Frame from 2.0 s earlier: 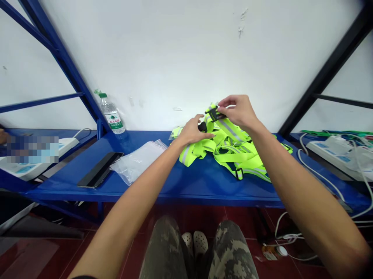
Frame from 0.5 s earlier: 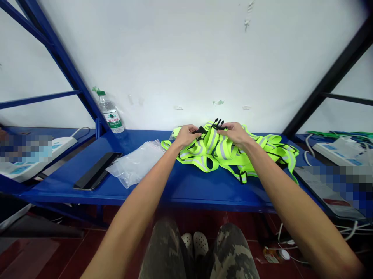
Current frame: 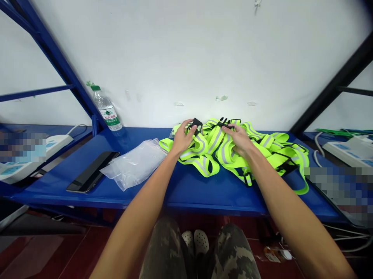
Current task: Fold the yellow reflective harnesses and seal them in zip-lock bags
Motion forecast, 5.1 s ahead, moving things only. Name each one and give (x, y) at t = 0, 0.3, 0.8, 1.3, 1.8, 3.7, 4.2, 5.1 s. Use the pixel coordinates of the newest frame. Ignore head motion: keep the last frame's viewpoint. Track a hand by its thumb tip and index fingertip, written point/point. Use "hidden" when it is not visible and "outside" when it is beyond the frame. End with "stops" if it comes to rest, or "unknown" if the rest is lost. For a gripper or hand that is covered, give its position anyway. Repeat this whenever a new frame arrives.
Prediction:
yellow reflective harness with black buckle: (207, 147) (207, 146) (207, 149) (206, 150) (206, 150) (208, 138) (224, 125) (204, 137)
left hand: (197, 126)/(195, 121) (197, 123)/(197, 131) (202, 126)/(205, 133) (202, 127)/(204, 135) (203, 127)/(204, 135) (186, 118)/(182, 116) (191, 115)/(186, 114) (206, 136)/(205, 128)
right hand: (221, 127)/(226, 127) (227, 133)/(229, 128) (224, 139)/(224, 131) (223, 139)/(224, 132) (214, 143)/(215, 137) (244, 131)/(248, 131) (275, 82)/(271, 80) (207, 137)/(206, 127)

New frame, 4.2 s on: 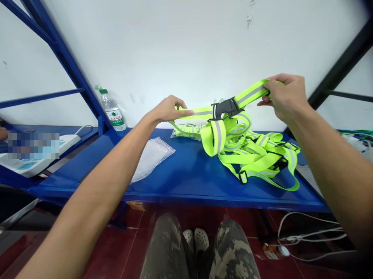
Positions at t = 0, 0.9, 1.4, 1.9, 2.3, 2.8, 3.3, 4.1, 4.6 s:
yellow reflective harness with black buckle: (220, 124) (202, 135) (201, 131) (200, 127) (203, 128) (204, 132) (203, 131) (200, 127) (204, 125)
left hand: (191, 115)/(187, 115) (204, 133)/(204, 127) (188, 117)/(189, 113) (178, 96)/(176, 100) (168, 106)/(165, 103) (180, 105)/(179, 105) (186, 95)/(184, 97) (208, 100)/(207, 89) (192, 100)/(192, 100)
right hand: (264, 86)/(261, 84) (206, 135)/(205, 127) (214, 125)/(217, 121) (233, 118)/(231, 118) (237, 108)/(239, 106) (233, 113)/(238, 103) (211, 125)/(214, 123) (220, 119)/(220, 103) (242, 102)/(246, 98)

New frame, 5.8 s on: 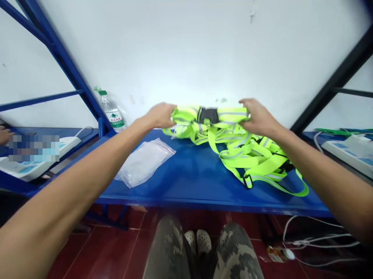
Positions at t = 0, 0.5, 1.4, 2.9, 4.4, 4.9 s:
yellow reflective harness with black buckle: (209, 124) (208, 144) (215, 133) (215, 155) (211, 154) (209, 156)
left hand: (178, 125)/(178, 117) (181, 128)/(182, 124) (180, 128)/(171, 127) unknown
right hand: (238, 121)/(236, 107) (236, 145)/(247, 143) (253, 109)/(263, 108) (254, 166)/(254, 161) (233, 154)/(238, 141) (217, 163)/(211, 162)

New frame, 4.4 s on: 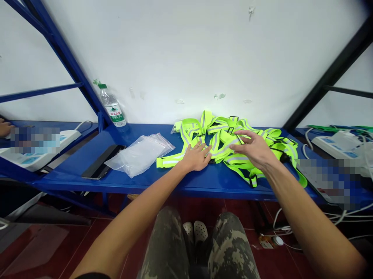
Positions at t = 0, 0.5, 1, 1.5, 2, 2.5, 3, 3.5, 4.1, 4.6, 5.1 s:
left hand: (212, 155)/(212, 146) (201, 146)/(204, 141) (199, 153)/(204, 149) (201, 154)/(204, 151) (198, 166)/(191, 148) (182, 169)/(181, 152) (183, 141)/(181, 129) (201, 156)/(207, 150) (207, 160)/(210, 155) (206, 164)/(210, 145) (202, 162)/(201, 153)
right hand: (228, 146)/(233, 135) (213, 155)/(208, 154) (216, 160)/(210, 160) (206, 164)/(205, 162) (207, 162)/(201, 156) (210, 163)/(204, 158) (210, 162)/(203, 155) (210, 163)/(203, 159) (211, 162)/(205, 157) stops

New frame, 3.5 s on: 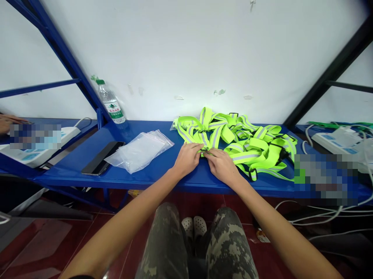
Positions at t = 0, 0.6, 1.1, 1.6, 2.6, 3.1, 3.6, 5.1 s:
left hand: (200, 152)/(206, 147) (206, 156)/(209, 152) (205, 160)/(209, 141) (200, 158)/(200, 149) (202, 150)/(201, 145) (202, 143)/(201, 149) (198, 144)/(199, 142) (199, 147)/(207, 146)
right hand: (209, 159)/(202, 156) (210, 159)/(204, 154) (208, 159)/(203, 153) (208, 158)/(203, 152) (207, 153)/(204, 145) (209, 148)/(206, 145) (207, 150)/(210, 148) unknown

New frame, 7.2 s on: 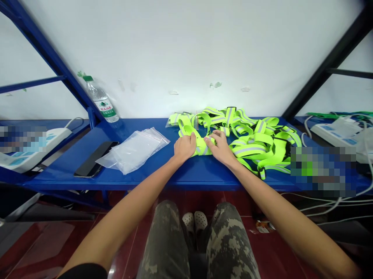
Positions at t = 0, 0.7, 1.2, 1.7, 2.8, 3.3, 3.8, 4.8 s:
left hand: (194, 133)/(194, 145) (195, 138)/(197, 136) (196, 139)/(196, 138) (199, 138)/(197, 141) (198, 127)/(196, 143) (191, 127)/(194, 133) stops
right hand: (205, 137)/(205, 138) (206, 137)/(204, 137) (200, 160)/(198, 143) (202, 154)/(199, 145) (200, 146)/(201, 145) (197, 137)/(201, 140) (199, 135)/(199, 135) (197, 147)/(197, 141)

